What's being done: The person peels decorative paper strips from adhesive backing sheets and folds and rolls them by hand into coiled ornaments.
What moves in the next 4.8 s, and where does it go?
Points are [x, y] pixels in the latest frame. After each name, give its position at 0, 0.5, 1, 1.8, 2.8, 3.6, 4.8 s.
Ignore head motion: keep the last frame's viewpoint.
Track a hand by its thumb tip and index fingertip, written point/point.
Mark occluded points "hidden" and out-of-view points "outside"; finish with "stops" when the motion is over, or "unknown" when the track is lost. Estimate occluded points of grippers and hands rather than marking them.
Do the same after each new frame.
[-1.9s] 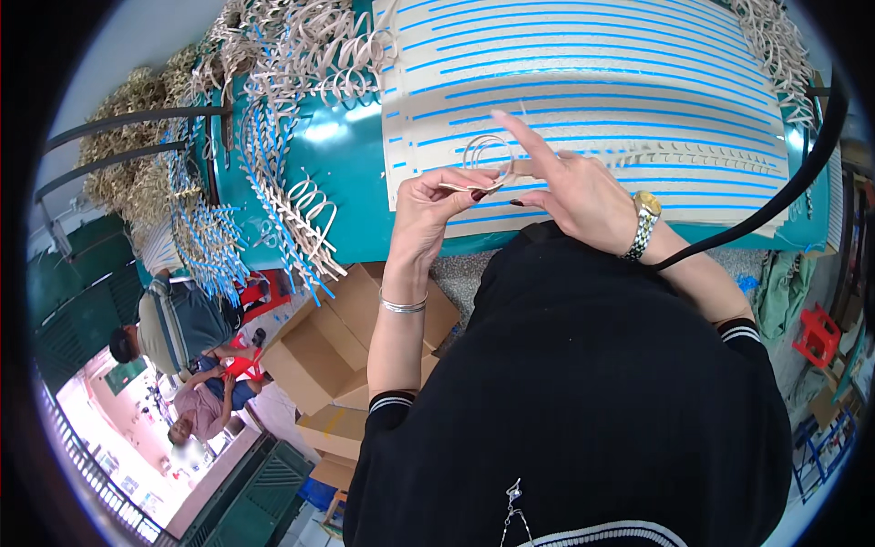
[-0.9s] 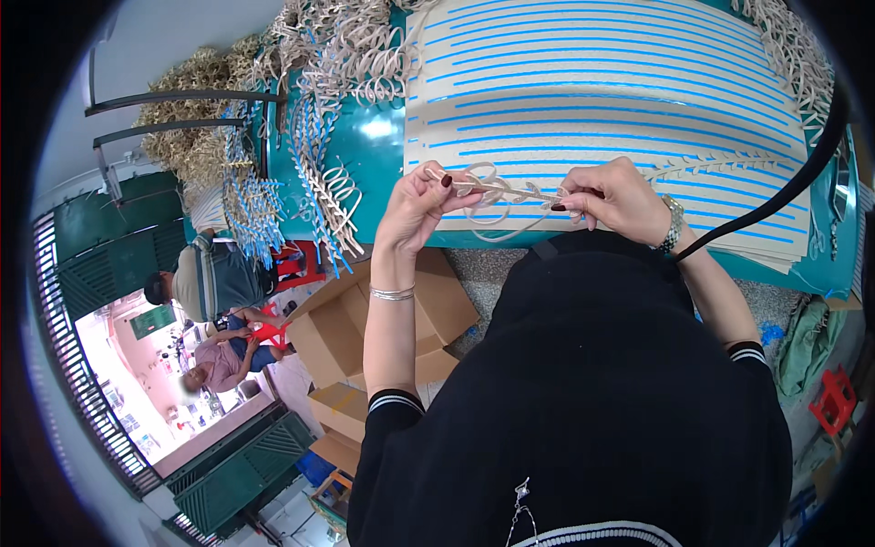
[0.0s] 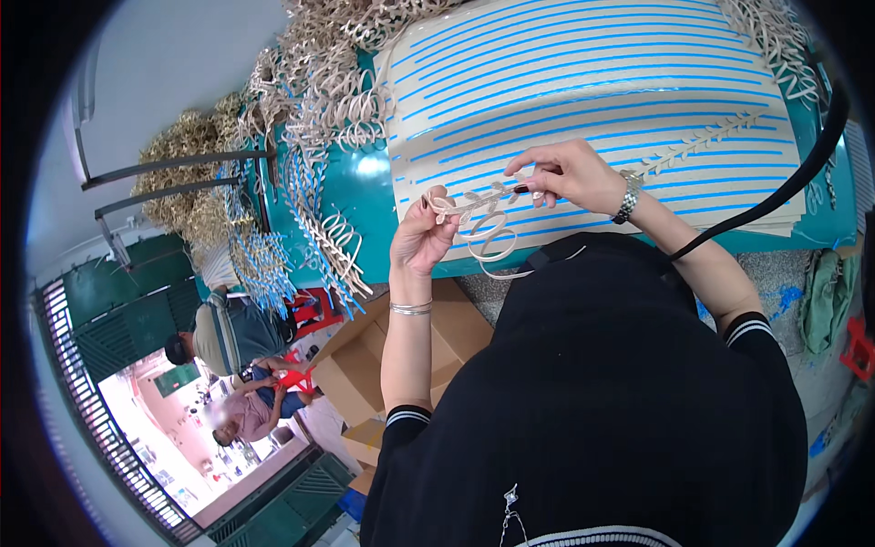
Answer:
beige leaf-patterned coiled strip: [489, 205] [493, 204] [490, 209] [498, 192] [506, 194] [457, 176] [501, 189]
left hand: [427, 210]/[435, 199] [431, 207]/[432, 198] [425, 211]/[432, 207] [466, 212]/[467, 178] [480, 210]/[493, 197] [435, 198]/[445, 188] [464, 223]/[484, 214]
right hand: [528, 180]/[512, 171] [535, 184]/[511, 172] [528, 185]/[503, 177] [516, 182]/[505, 181] [520, 184]/[511, 182] [540, 191]/[520, 151] [560, 148]/[556, 150]

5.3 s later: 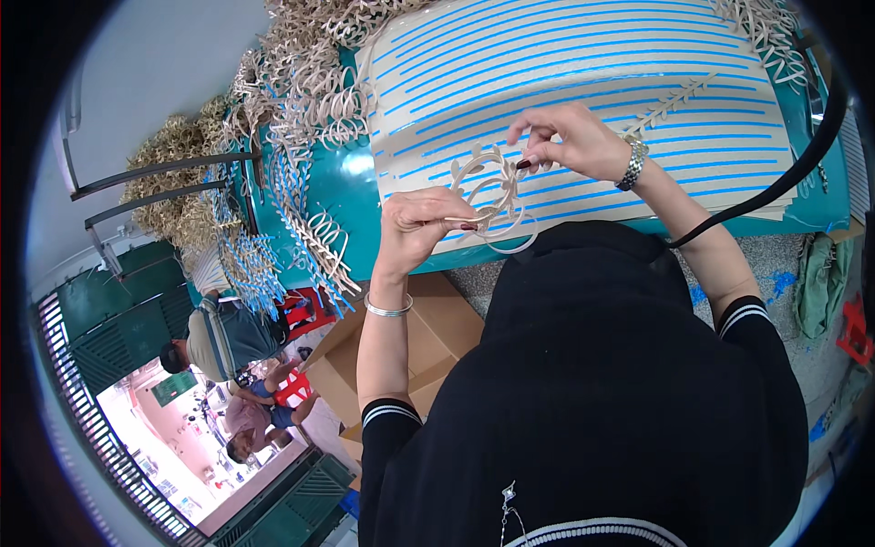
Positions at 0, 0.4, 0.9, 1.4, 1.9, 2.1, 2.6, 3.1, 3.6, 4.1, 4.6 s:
beige leaf-patterned coiled strip: [496, 187] [494, 190] [487, 186] [507, 180] [518, 178] [514, 182] [509, 183] [517, 173] [470, 142] [458, 164] [449, 171]
left hand: [460, 223]/[473, 215] [456, 217]/[459, 212] [457, 189]/[461, 170] [478, 208]/[489, 205] [493, 200]/[493, 199] [491, 206]/[489, 207] [484, 207]/[487, 203] [490, 197]/[496, 178] [475, 175]/[470, 177] [434, 183]/[438, 174] [424, 191]/[429, 182]
right hand: [530, 153]/[517, 144] [521, 182]/[503, 179] [529, 186]/[512, 183] [543, 175]/[527, 168] [566, 162]/[566, 152] [559, 160]/[556, 149] [543, 178]/[533, 171] [540, 182]/[533, 177] [513, 164]/[499, 134] [546, 160]/[530, 142] [529, 181]/[523, 170]

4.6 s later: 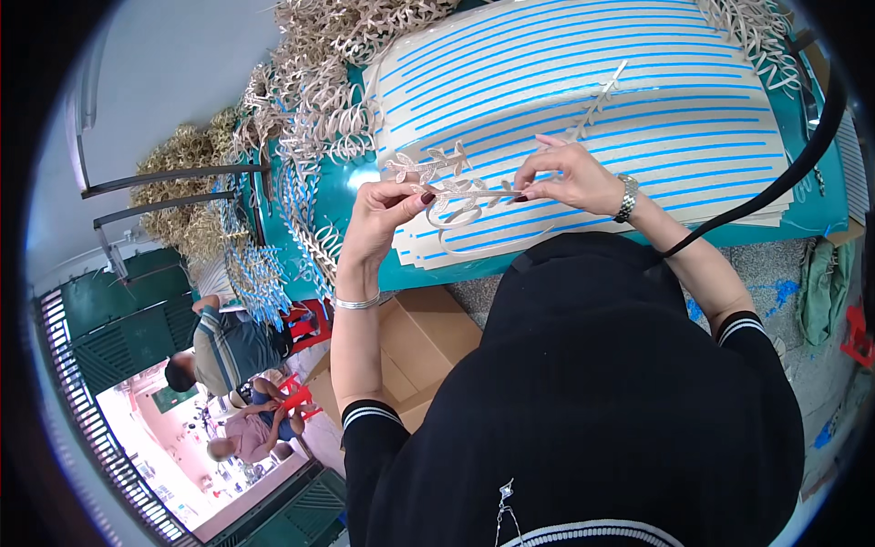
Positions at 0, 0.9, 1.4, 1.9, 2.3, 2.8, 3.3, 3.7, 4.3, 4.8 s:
beige leaf-patterned coiled strip: [451, 185] [465, 190] [461, 179] [496, 161] [514, 172] [495, 164] [459, 181] [469, 178] [479, 180] [497, 156]
left hand: [427, 204]/[432, 195] [425, 220]/[430, 206] [428, 217]/[438, 186] [436, 190]/[438, 173] [503, 212]/[506, 206] [480, 197]/[484, 196] [438, 208]/[444, 205] [449, 216]/[457, 212] [457, 220]/[456, 215] [450, 190]/[452, 165]
right hand: [527, 194]/[521, 184] [528, 184]/[520, 171] [508, 186]/[492, 180] [524, 186]/[515, 181] [530, 200]/[525, 199] [564, 128]/[553, 106] [528, 192]/[519, 183] [536, 163]/[526, 146] [524, 179]/[510, 172] [537, 177]/[530, 175]

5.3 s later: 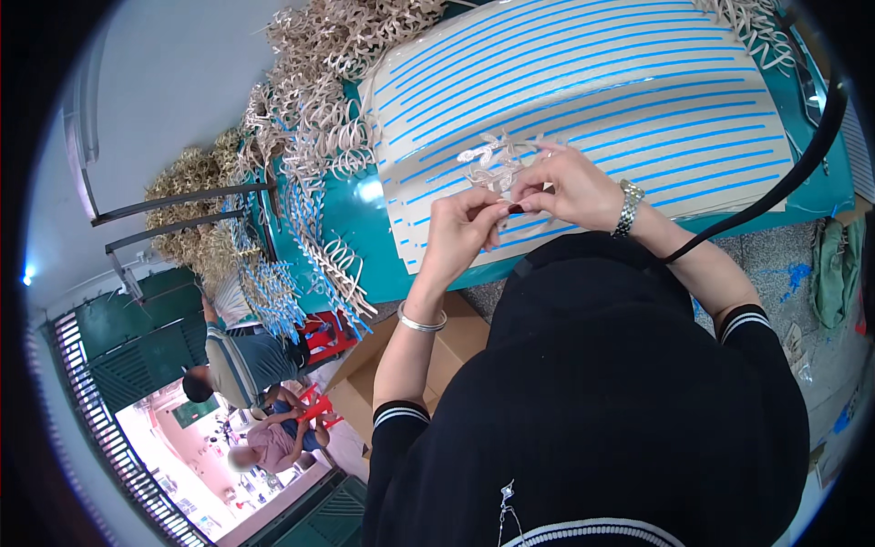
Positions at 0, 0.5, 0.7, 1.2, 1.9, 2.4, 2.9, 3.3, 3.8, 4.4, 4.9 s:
beige leaf-patterned coiled strip: [500, 167] [459, 173] [453, 177] [456, 177] [463, 183] [498, 174] [502, 183] [482, 162] [422, 181] stops
left hand: [502, 211]/[508, 208] [456, 212]/[457, 206] [451, 214]/[451, 206] [458, 221]/[454, 206] [463, 238]/[464, 222] [467, 206]/[472, 189] [519, 230]/[521, 222] [508, 215]/[507, 211] [450, 217]/[451, 210] [445, 225]/[441, 218] [450, 216]/[449, 207]
right hand: [526, 200]/[518, 188] [534, 173]/[519, 163] [537, 190]/[526, 190] [541, 172]/[533, 167] [523, 180]/[512, 178] [543, 198]/[535, 198] [548, 208]/[547, 204] [537, 200]/[515, 180] [534, 148]/[520, 137] [510, 185]/[504, 181] [531, 184]/[537, 179]

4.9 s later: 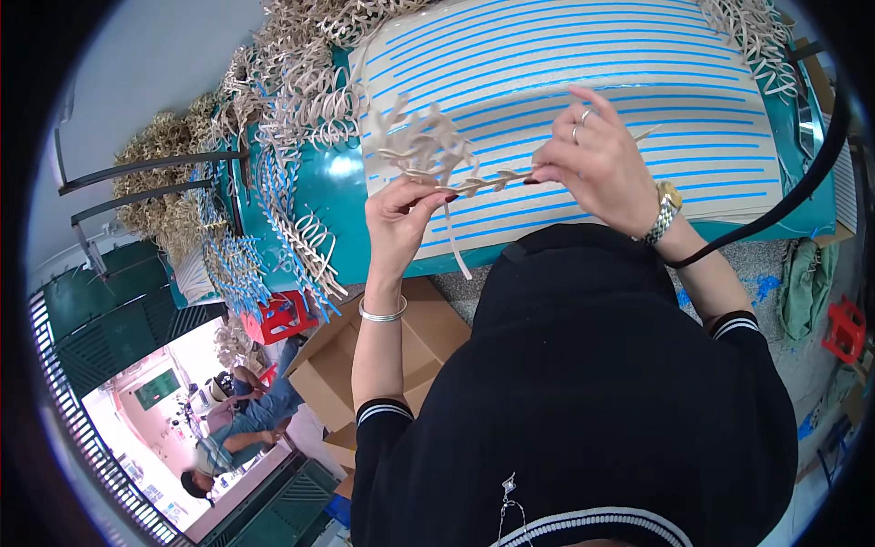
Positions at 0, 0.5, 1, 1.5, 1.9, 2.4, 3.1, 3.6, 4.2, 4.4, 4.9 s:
beige leaf-patterned coiled strip: [424, 150] [441, 154] [449, 155] [506, 133] [491, 164] [474, 141] [445, 141] [451, 144] [446, 143] [443, 139] [443, 136]
left hand: [446, 196]/[446, 187] [455, 209]/[454, 200] [453, 211]/[458, 206] [448, 193]/[459, 174] [504, 204]/[504, 207] [494, 202]/[492, 201] [456, 201]/[453, 199] [464, 213]/[457, 208] [463, 215]/[458, 205] [462, 213]/[455, 203] [445, 198]/[439, 190]
right hand: [543, 172]/[550, 167] [538, 148]/[536, 121] [521, 181]/[502, 168] [533, 170]/[534, 168] [529, 194]/[521, 179] [544, 127]/[543, 90] [577, 150]/[576, 150] [569, 135]/[559, 116] [552, 140]/[540, 126] [546, 144]/[533, 137] [545, 150]/[529, 146]

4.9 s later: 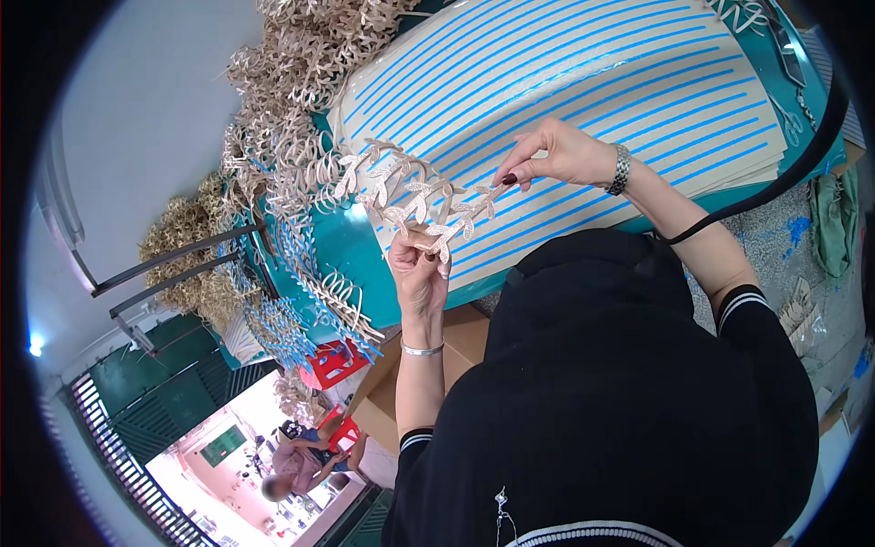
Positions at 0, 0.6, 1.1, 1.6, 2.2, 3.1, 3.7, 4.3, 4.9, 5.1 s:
beige leaf-patterned coiled strip: [413, 196] [429, 191] [478, 182] [483, 189] [482, 187] [526, 218] [464, 341] hidden hidden hidden
left hand: [428, 253]/[424, 244] [447, 243]/[442, 230] [515, 201]/[519, 176] [551, 183]/[561, 188] [554, 177]/[565, 181] [550, 187]/[561, 202] [487, 336]/[488, 328] [550, 446]/[551, 451] [351, 292]/[318, 274] [355, 285]/[339, 268]
right hand: [513, 179]/[498, 178] [533, 185]/[526, 186] [548, 171]/[548, 173] [573, 165]/[545, 123] [602, 125]/[598, 93] [550, 167]/[552, 177] [503, 203]/[509, 216] [520, 211]/[519, 218] [522, 184]/[518, 187] [536, 188]/[529, 189]

